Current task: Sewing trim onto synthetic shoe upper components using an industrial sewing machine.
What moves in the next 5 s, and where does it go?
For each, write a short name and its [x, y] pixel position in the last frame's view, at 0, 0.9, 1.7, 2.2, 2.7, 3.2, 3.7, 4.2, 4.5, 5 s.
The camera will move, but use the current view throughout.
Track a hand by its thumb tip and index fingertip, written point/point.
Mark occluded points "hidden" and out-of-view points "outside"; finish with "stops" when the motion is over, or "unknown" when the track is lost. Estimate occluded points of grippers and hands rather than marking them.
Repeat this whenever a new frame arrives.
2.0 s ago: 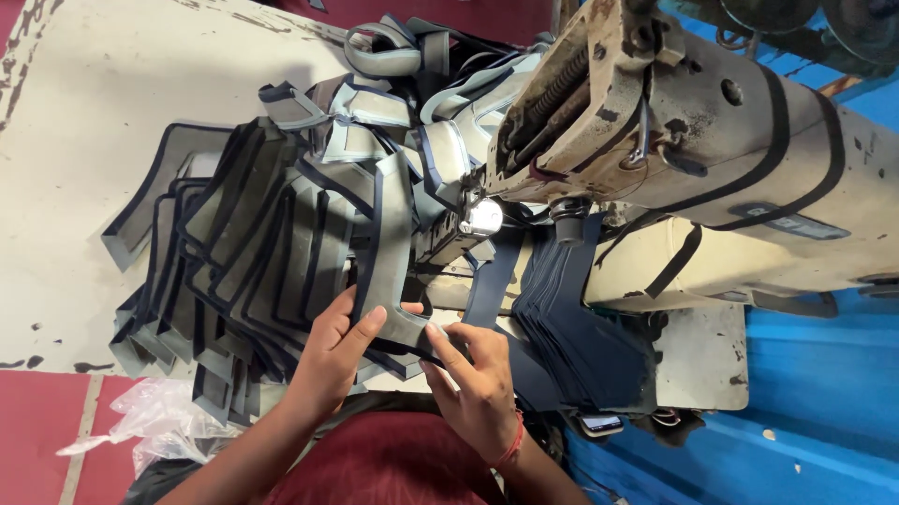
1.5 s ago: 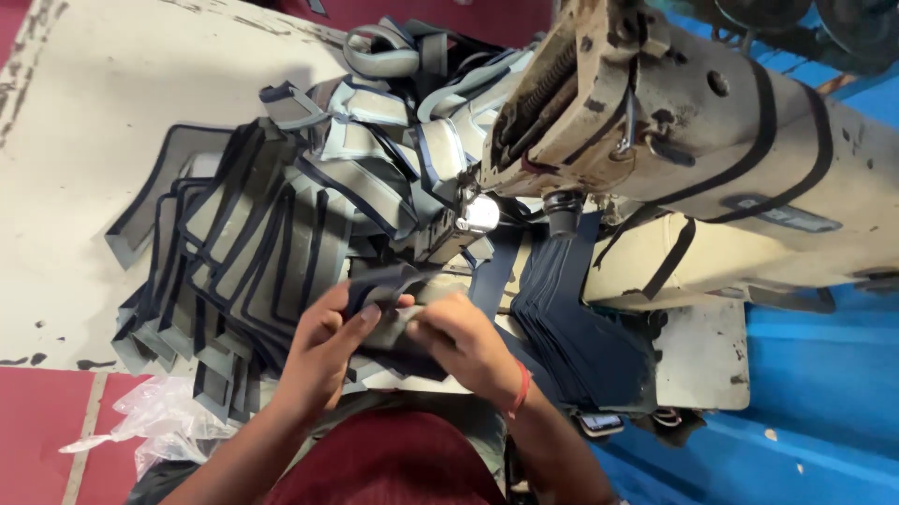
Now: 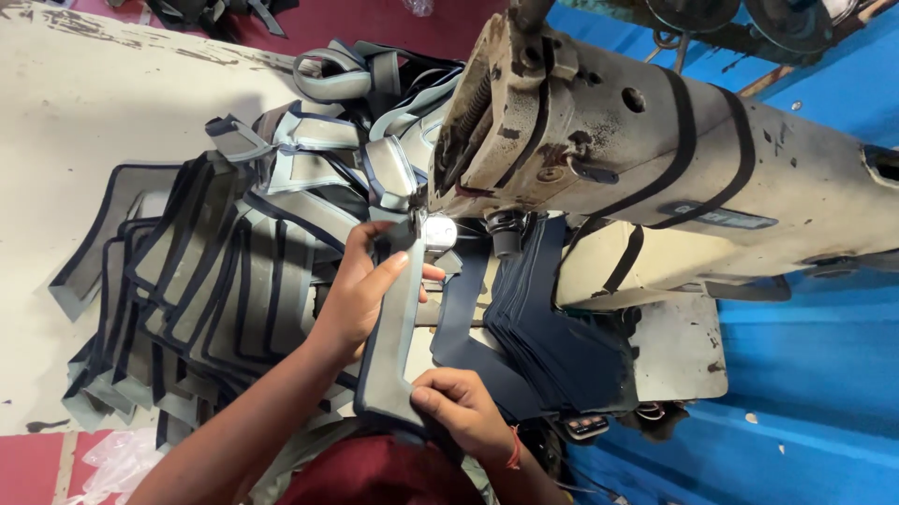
grey shoe panel with navy trim: [385, 382] [412, 272] [403, 222] [403, 188] [399, 158] [376, 170] stops
navy fabric strip: [455, 337] [455, 337] [455, 337] [455, 337] [455, 337] [461, 340] [449, 346] [498, 340] [416, 332] outside
left hand: [400, 257]/[399, 232] [399, 274]/[392, 268] [391, 271]/[386, 276] [378, 273]/[378, 263] [380, 201]/[376, 204] [392, 347]/[397, 331] [426, 361]/[429, 352] [437, 386]/[441, 360] [396, 362]/[414, 343] outside
right hand: [416, 396]/[412, 407] [447, 277]/[447, 284] [423, 291]/[419, 294] [424, 270]/[413, 277] [419, 273]/[405, 283] [436, 369]/[447, 347] [439, 369]/[444, 364] [530, 352]/[524, 351] [399, 402]/[404, 394] [347, 372]/[333, 344]

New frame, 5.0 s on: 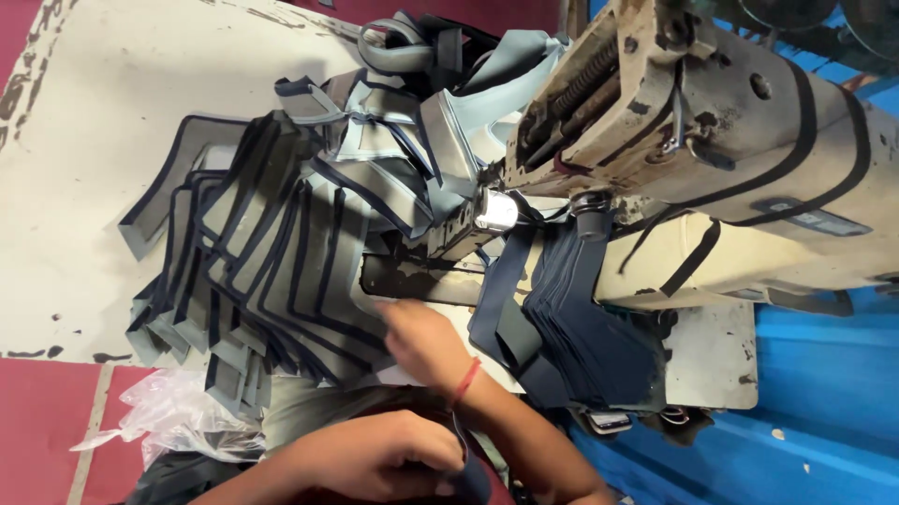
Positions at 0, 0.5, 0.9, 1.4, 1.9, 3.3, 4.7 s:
grey shoe panel with navy trim: [341, 302] [357, 302] [402, 321] [398, 307] [401, 362] [467, 327] [477, 185]
left hand: [440, 500]/[449, 488] [446, 492]/[470, 486] [371, 285]/[419, 298] [383, 306]/[409, 301] [375, 250]/[395, 246] [460, 264]/[480, 265] [459, 210]/[450, 214]
right hand: [392, 335]/[381, 305] [408, 362]/[397, 335] [456, 371]/[441, 345] [434, 362]/[433, 330] [429, 376]/[430, 375] [484, 343]/[477, 352] [485, 257]/[478, 255]

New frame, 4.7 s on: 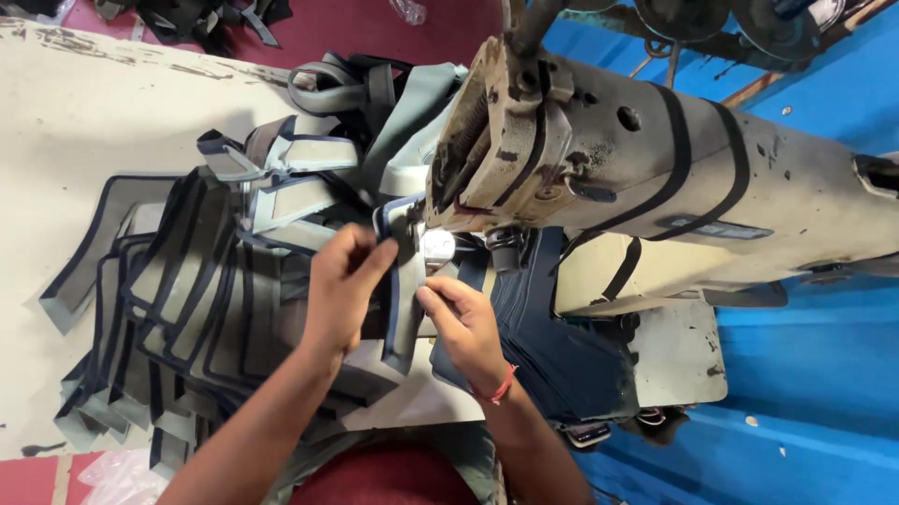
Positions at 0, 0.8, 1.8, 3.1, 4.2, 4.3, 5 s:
grey shoe panel with navy trim: [402, 224] [403, 160] [291, 141] stops
grey shoe panel with navy trim: [261, 330] [261, 330] [261, 330] [261, 330] [343, 364] [398, 297] [329, 351]
navy fabric strip: [447, 361] [447, 361] [447, 348] [469, 357] [399, 440] [356, 402] hidden
left hand: [392, 248]/[385, 253] [383, 255]/[384, 256] [420, 371]/[423, 359] [432, 389]/[436, 378] [376, 444]/[398, 424] [347, 374]/[363, 351] [329, 350]/[349, 338]
right hand: [423, 292]/[418, 290] [421, 278]/[408, 286] [441, 371]/[448, 362] [491, 373]/[493, 365] [404, 371]/[391, 353] [444, 355]/[432, 342] [378, 398]/[371, 364]

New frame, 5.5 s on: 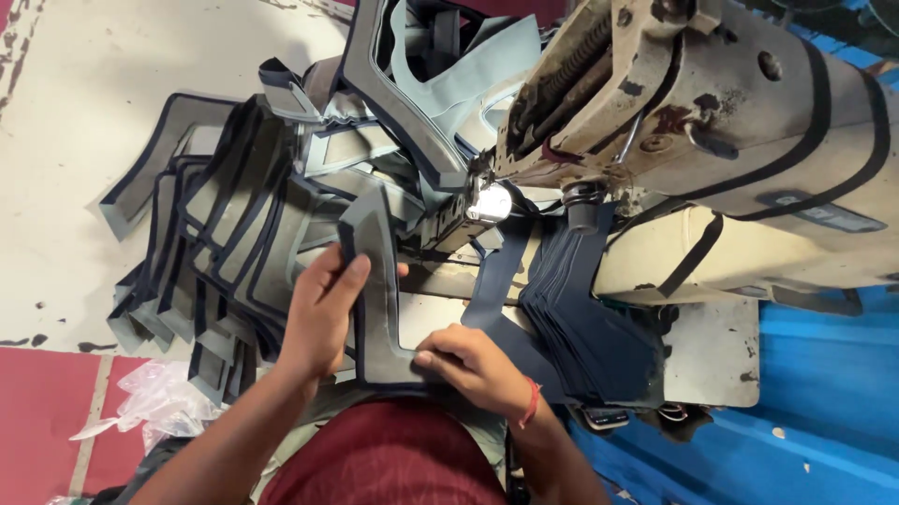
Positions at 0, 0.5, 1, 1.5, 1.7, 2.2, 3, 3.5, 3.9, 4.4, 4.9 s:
grey shoe panel with navy trim: [379, 358] [429, 368] [419, 358] [434, 323] [441, 303] [454, 242] [447, 182] [456, 125] [437, 80] [340, 80] [340, 80]
left hand: [361, 261]/[380, 250] [461, 242]/[457, 215] [456, 227]/[448, 196] [446, 253]/[464, 252] [448, 244]/[466, 243] [446, 242]/[439, 238] [438, 238]/[430, 236] [421, 242]/[420, 239] [434, 194]/[438, 200] [419, 177]/[419, 189] [460, 329]/[457, 327]
right hand: [418, 360]/[421, 359] [457, 385]/[453, 391] [451, 373]/[449, 387] [471, 341]/[464, 352] [484, 317]/[477, 327] [504, 252]/[497, 264] [471, 250]/[461, 250] [466, 234]/[457, 245] [475, 233]/[456, 234] [402, 356]/[400, 347] [485, 327]/[484, 325]

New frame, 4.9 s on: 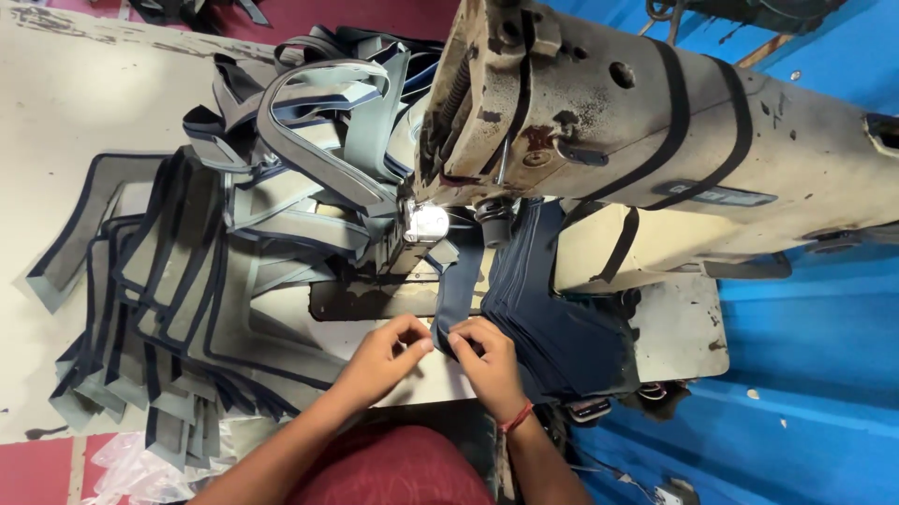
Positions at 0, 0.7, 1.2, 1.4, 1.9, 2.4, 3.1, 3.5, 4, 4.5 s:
grey shoe panel with navy trim: [232, 337] [232, 337] [232, 337] [232, 337] [232, 337] [374, 289] [332, 344] [324, 410] [390, 394] [379, 386]
navy fabric strip: [449, 320] [446, 325] [461, 327] [506, 309] [400, 451] [329, 386] hidden hidden hidden hidden
left hand: [428, 343]/[426, 340] [426, 343]/[432, 333] [436, 352]/[439, 328] [446, 354]/[447, 327] [408, 472]/[417, 459] [358, 363]/[373, 344] [325, 340]/[348, 326] [281, 295]/[302, 288] [393, 258]/[394, 233] [387, 239]/[383, 220]
right hand: [453, 337]/[453, 335] [460, 340]/[459, 339] [479, 333]/[478, 331] [534, 340]/[531, 333] [296, 369]/[290, 327] [433, 345]/[411, 320] [372, 379]/[367, 337] [367, 411]/[369, 405] [422, 402]/[421, 410] [416, 389]/[416, 403]

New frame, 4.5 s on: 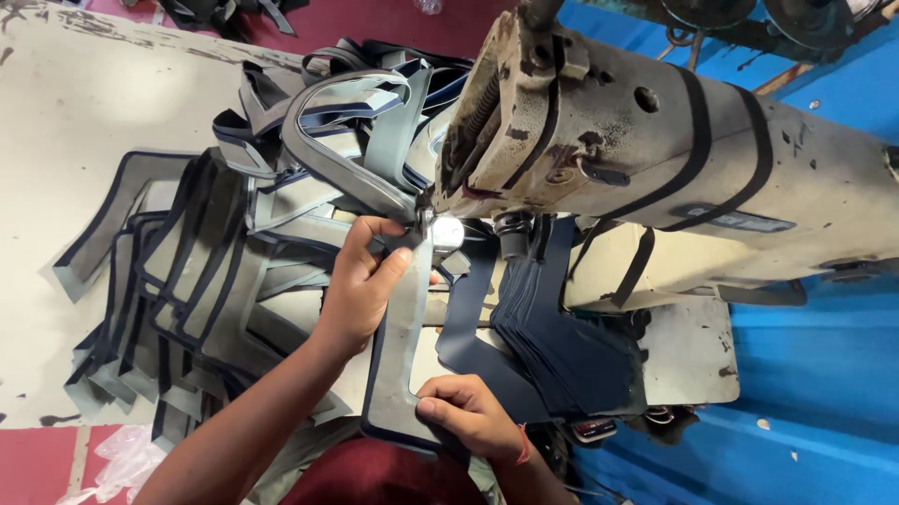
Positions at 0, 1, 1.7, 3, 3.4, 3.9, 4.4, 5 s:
grey shoe panel with navy trim: [389, 400] [419, 298] [416, 233] [410, 124] [430, 105] hidden hidden hidden
navy fabric strip: [461, 344] [461, 344] [461, 344] [461, 344] [461, 344] [461, 344] [461, 344] [436, 354]
tangled bunch of grey panels: [334, 143] [334, 143] [334, 143] [334, 143] [334, 143] [333, 93] [312, 137] [339, 125]
left hand: [406, 254]/[403, 235] [409, 299]/[400, 302] [419, 214]/[423, 212] [400, 206]/[392, 210] [393, 228]/[376, 208] [399, 150]/[419, 89] [327, 260]/[323, 225] [386, 136]/[383, 101]
right hand: [424, 404]/[423, 419] [455, 309]/[453, 319] [431, 274]/[431, 277] [433, 268]/[420, 273] [399, 406]/[399, 400] [428, 376]/[431, 371] [442, 361]/[448, 346] [452, 361]/[454, 359]

